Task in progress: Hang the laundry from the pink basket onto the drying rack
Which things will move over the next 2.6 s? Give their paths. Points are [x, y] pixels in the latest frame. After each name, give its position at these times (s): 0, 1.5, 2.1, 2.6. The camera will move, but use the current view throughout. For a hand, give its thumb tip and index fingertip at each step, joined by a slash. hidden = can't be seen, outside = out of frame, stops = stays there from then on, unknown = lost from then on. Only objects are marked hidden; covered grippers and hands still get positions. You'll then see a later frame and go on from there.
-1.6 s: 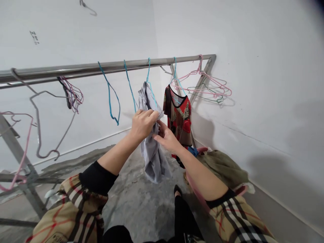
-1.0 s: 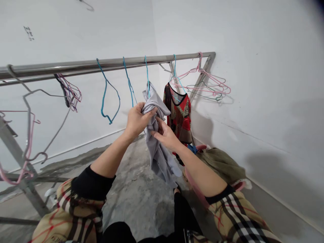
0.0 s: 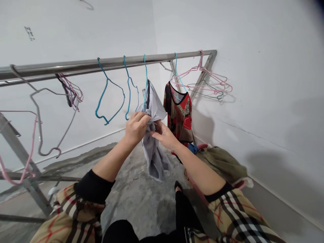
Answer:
turquoise wire hanger: [146, 86] [150, 92] stops
left hand: [146, 119]/[151, 121] [153, 122]/[156, 118] [155, 117]/[152, 122] [153, 120]/[151, 122]
right hand: [148, 133]/[148, 119] [153, 115]/[154, 116] [152, 118]/[153, 115] [151, 118]/[153, 117]

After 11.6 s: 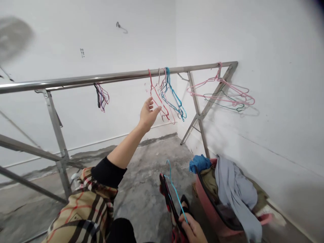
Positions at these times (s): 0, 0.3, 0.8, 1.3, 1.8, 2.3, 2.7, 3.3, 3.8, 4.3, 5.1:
red patterned top with black trim: [174, 213] [174, 212] [162, 222] outside [156, 239] [160, 238] [156, 239] [165, 237] [185, 232] [163, 238] [169, 235]
turquoise wire hanger: [175, 190] [170, 171] [158, 186] [165, 212] [173, 242] outside [218, 206] [180, 225] [224, 211] [219, 232] [189, 229]
left hand: [160, 108]/[152, 98] [149, 158]/[145, 147] [131, 181]/[131, 177] [138, 214]/[141, 207] [137, 219]/[141, 208] [142, 216]/[141, 226] [146, 217]/[146, 222] [155, 220]/[156, 225] [152, 225]/[154, 216] [156, 220]/[153, 231] [162, 231]/[167, 220]
right hand: [180, 223]/[178, 227] [182, 203]/[182, 207] [182, 221]/[185, 227] unknown

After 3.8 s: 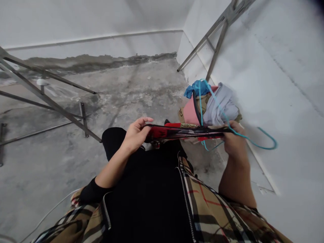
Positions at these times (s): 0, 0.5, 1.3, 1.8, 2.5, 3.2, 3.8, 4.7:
red patterned top with black trim: [182, 132] [164, 135] [169, 133] [167, 132] [157, 133] [161, 133] [160, 126] [164, 119]
turquoise wire hanger: [223, 122] [211, 133] [190, 131] [186, 117] [173, 118] [160, 119] [154, 107] [168, 77]
left hand: [152, 127]/[152, 121] [157, 124]/[153, 131] [162, 131]/[167, 124] [156, 124]/[160, 119] [146, 126]/[150, 120] [138, 126]/[141, 121] [131, 119]/[134, 115] [101, 102]/[102, 100]
right hand: [218, 128]/[221, 128] [214, 135]/[210, 138] [177, 130]/[174, 137] [171, 141]/[168, 135] [170, 130]/[171, 126] [192, 118]/[191, 117] [193, 114]/[195, 116] [218, 97]/[210, 92]

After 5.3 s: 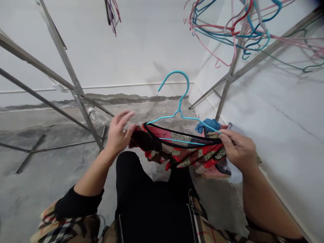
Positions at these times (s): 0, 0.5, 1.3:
red patterned top with black trim: [176, 148] [170, 147] [165, 147]
turquoise wire hanger: [178, 119] [164, 116] [161, 117]
left hand: [133, 123]/[132, 114] [136, 122]/[139, 117] [133, 123]/[135, 118]

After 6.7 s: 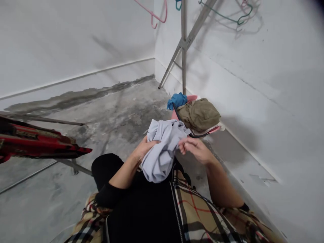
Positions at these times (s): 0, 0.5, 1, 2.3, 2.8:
light grey garment: [162, 148] [154, 146] [168, 135] [151, 151] [166, 135]
left hand: [163, 141]/[161, 135] [165, 152]/[164, 138] [160, 155]/[156, 142] [144, 125]/[144, 111] [146, 139]/[153, 152]
right hand: [180, 147]/[175, 146] [165, 123]/[165, 125] [177, 104]/[166, 107] [152, 128]/[150, 126] unknown

